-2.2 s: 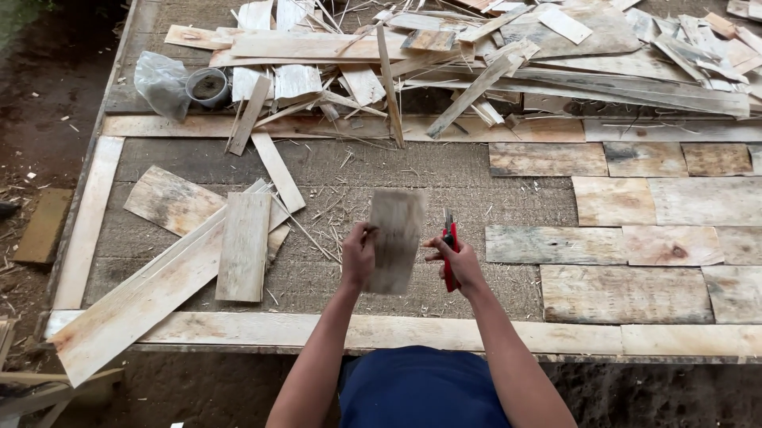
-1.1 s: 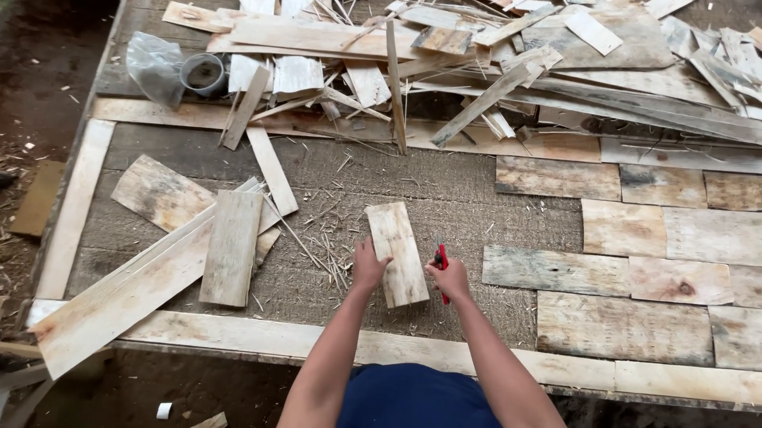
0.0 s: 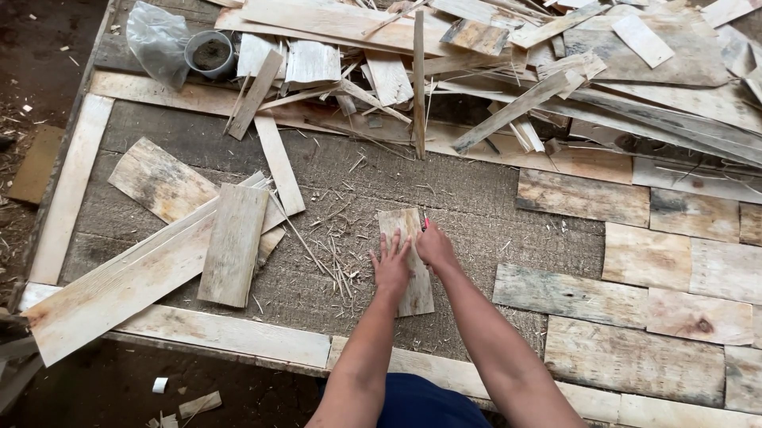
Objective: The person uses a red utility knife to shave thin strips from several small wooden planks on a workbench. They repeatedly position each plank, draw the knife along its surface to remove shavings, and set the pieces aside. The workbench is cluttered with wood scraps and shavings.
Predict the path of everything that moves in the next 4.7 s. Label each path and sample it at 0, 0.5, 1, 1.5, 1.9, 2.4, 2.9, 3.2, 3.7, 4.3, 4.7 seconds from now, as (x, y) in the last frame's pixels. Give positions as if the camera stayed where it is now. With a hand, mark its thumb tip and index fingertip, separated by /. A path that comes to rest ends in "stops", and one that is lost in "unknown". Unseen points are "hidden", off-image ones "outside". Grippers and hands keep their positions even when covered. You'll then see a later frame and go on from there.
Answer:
red utility knife: (426, 231) (425, 232) (427, 245) (430, 253) (432, 265) (442, 268) (432, 250) (431, 251) (432, 263) (436, 280) (440, 290)
left hand: (413, 276)/(410, 240) (415, 276)/(411, 240) (413, 275)/(412, 240) (414, 276)/(413, 240) (415, 277)/(413, 240) (416, 276)/(413, 240) (416, 275)/(413, 240) (415, 275)/(413, 239) (415, 278)/(413, 241) (416, 275)/(413, 240) (419, 284)/(419, 256)
right hand: (413, 238)/(424, 239) (409, 240)/(419, 246) (416, 255)/(423, 259) (420, 267)/(425, 270) (418, 277)/(427, 279) (427, 272)/(434, 277) (418, 258)/(427, 258) (417, 264)/(424, 266) (423, 273)/(429, 275) (425, 293)/(435, 291) (426, 297)/(435, 297)

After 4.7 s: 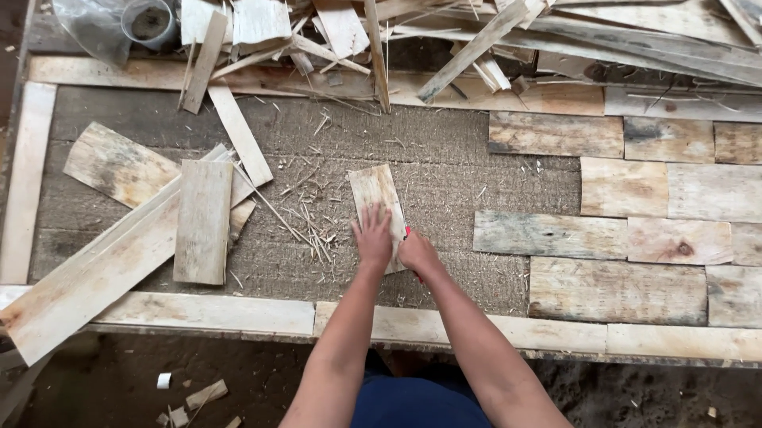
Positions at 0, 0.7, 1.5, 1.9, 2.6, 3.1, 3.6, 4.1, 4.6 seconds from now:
red utility knife: (410, 239) (413, 248) (419, 269) (421, 283) (413, 225) (399, 194) (400, 201) (406, 227) (411, 252)
right hand: (395, 247)/(406, 247) (408, 258)/(417, 257) (411, 279)/(421, 279) (414, 296)/(420, 298) (404, 229)/(415, 234) (387, 203)/(400, 206) (385, 213)/(396, 220) (396, 237)/(407, 239) (402, 259)/(412, 263)

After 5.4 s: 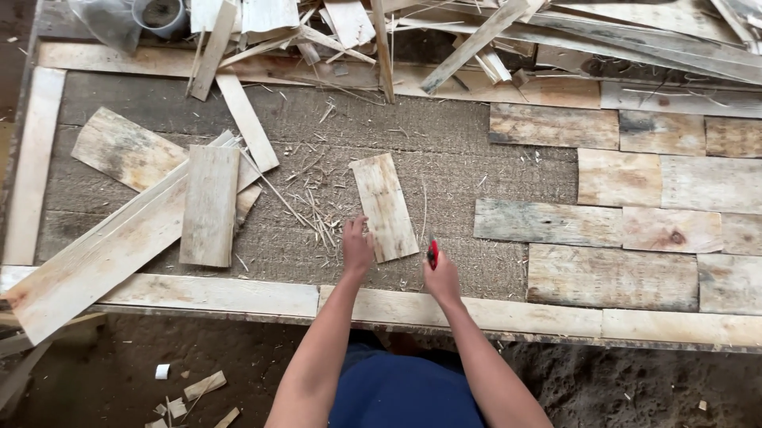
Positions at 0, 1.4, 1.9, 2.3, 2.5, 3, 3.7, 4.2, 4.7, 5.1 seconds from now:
small thin wooden plank: (385, 208) (334, 190) (315, 178) (304, 174) (296, 167) (321, 173) (348, 178) (367, 189) (359, 183) (360, 183)
red utility knife: (433, 252) (428, 222) (376, 217) (365, 199) (381, 202) (376, 199) (387, 196) (393, 201) (399, 205) (402, 204)
left hand: (371, 233)/(368, 219) (330, 229)/(324, 222) (316, 218)/(312, 212) (305, 214)/(302, 206) (300, 209)/(297, 202) (319, 214)/(315, 206) (336, 221)/(333, 213) (360, 222)/(354, 207) (341, 213)/(338, 204) (336, 210)/(340, 205)
right hand: (419, 262)/(425, 268) (410, 237)/(418, 239) (360, 225)/(367, 227) (348, 210)/(354, 211) (361, 206)/(366, 206) (353, 208)/(360, 205) (369, 201)/(374, 199) (370, 201)/(365, 205) (377, 206)/(385, 205) (381, 204)/(390, 203)

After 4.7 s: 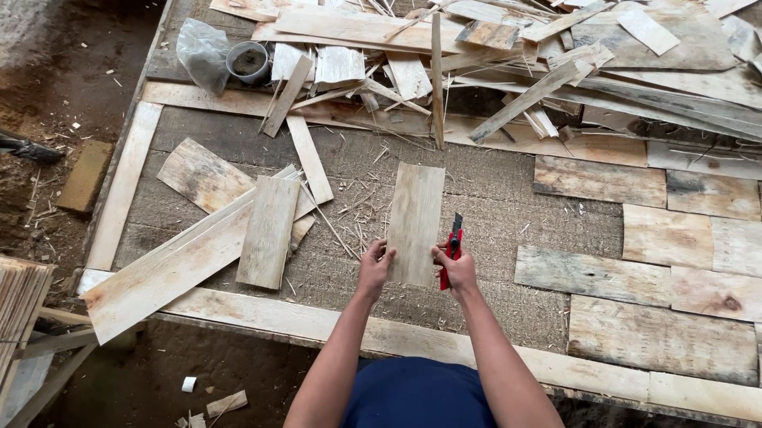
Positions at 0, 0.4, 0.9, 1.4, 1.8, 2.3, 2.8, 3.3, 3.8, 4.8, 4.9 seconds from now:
small thin wooden plank: (416, 225) (416, 224) (432, 232) (441, 235) (438, 241) stops
red utility knife: (452, 248) (455, 247) (447, 252) (481, 256) (483, 257) (473, 226) (459, 202) (453, 206) (457, 220) (462, 246) (461, 248)
left hand: (395, 250)/(393, 242) (392, 248)/(396, 243) (433, 268)/(426, 244) (432, 267)/(423, 246) (432, 270)/(411, 251) (443, 264)/(443, 226) stops
right hand: (432, 248)/(439, 247) (436, 246)/(443, 246) (426, 254)/(436, 256) (461, 258)/(469, 260) (468, 262)/(470, 261) (467, 231)/(468, 233) (447, 212)/(457, 213) (436, 225)/(455, 216) (448, 233)/(456, 234) (450, 258)/(459, 258) (448, 261)/(459, 262)

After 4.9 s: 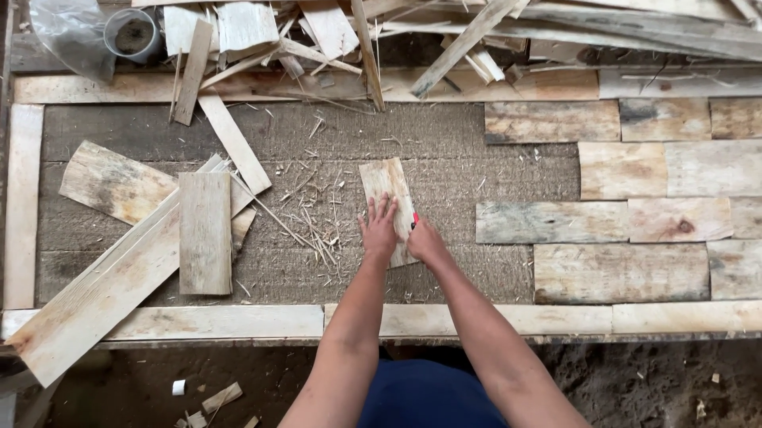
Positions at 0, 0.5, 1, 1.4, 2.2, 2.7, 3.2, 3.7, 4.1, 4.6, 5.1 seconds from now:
small thin wooden plank: (389, 213) (390, 212) (391, 212) (391, 213) (394, 214) (369, 225) (364, 225) (357, 232) (341, 227) (286, 227) (354, 257)
red utility knife: (416, 222) (420, 234) (424, 248) (426, 256) (435, 284) (443, 290) (434, 253) (429, 233) (387, 238) (481, 229) (508, 205)
long thin wood sliver: hidden hidden hidden (434, 228) (434, 228) (434, 228) (434, 228) (424, 212) (379, 212) (375, 226) (375, 226)
left hand: (400, 241)/(397, 200) (402, 242)/(397, 201) (403, 241)/(397, 201) (405, 241)/(398, 200) (406, 243)/(399, 203) (386, 251)/(360, 227) (372, 265)/(343, 238) (346, 270)/(325, 241) (315, 244)/(311, 239) (265, 261)/(263, 255) (323, 274)/(326, 269)
right hand: (403, 239)/(416, 236) (412, 249)/(422, 248) (418, 261)/(426, 261) (420, 269)/(428, 269) (428, 296)/(436, 294) (434, 299)/(437, 304) (426, 264)/(430, 266) (418, 248)/(422, 252) (370, 253)/(379, 255) (462, 233)/(467, 239) (492, 209)/(495, 219)

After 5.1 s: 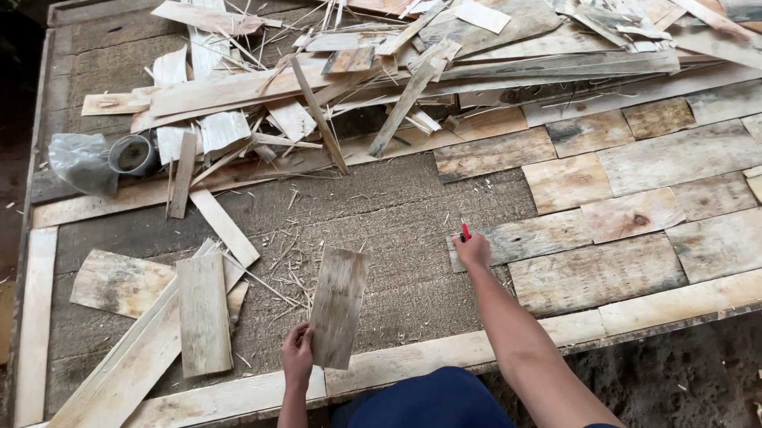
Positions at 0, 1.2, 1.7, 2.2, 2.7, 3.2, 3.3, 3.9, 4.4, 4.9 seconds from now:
small thin wooden plank: (337, 308) (406, 315) (404, 289) (424, 267) (351, 281) (434, 251) (444, 254) (418, 260) (385, 265) (389, 265)
red utility knife: (466, 234) (473, 296) (468, 280) (485, 263) (405, 266) (496, 262) (503, 267) (479, 264) (463, 262) (449, 267)
long thin wood sliver: (352, 276) (352, 276) (352, 276) (352, 276) (294, 291) hidden hidden hidden hidden hidden
left hand: (310, 330)/(313, 325) (357, 311)/(348, 303) (371, 318)/(348, 300) (381, 288)/(371, 270) (310, 321)/(296, 308) (395, 315)/(389, 313) (394, 312)/(389, 314) (312, 312)/(313, 308) (320, 301)/(317, 290) (359, 296)/(340, 279)
right hand: (453, 240)/(458, 248) (452, 297)/(454, 297) (450, 279)/(454, 276) (467, 261)/(474, 258) (384, 273)/(392, 270) (477, 258)/(486, 255) (485, 264)/(493, 262) (461, 262)/(469, 260) (448, 260)/(450, 256) (437, 270)/(437, 265)

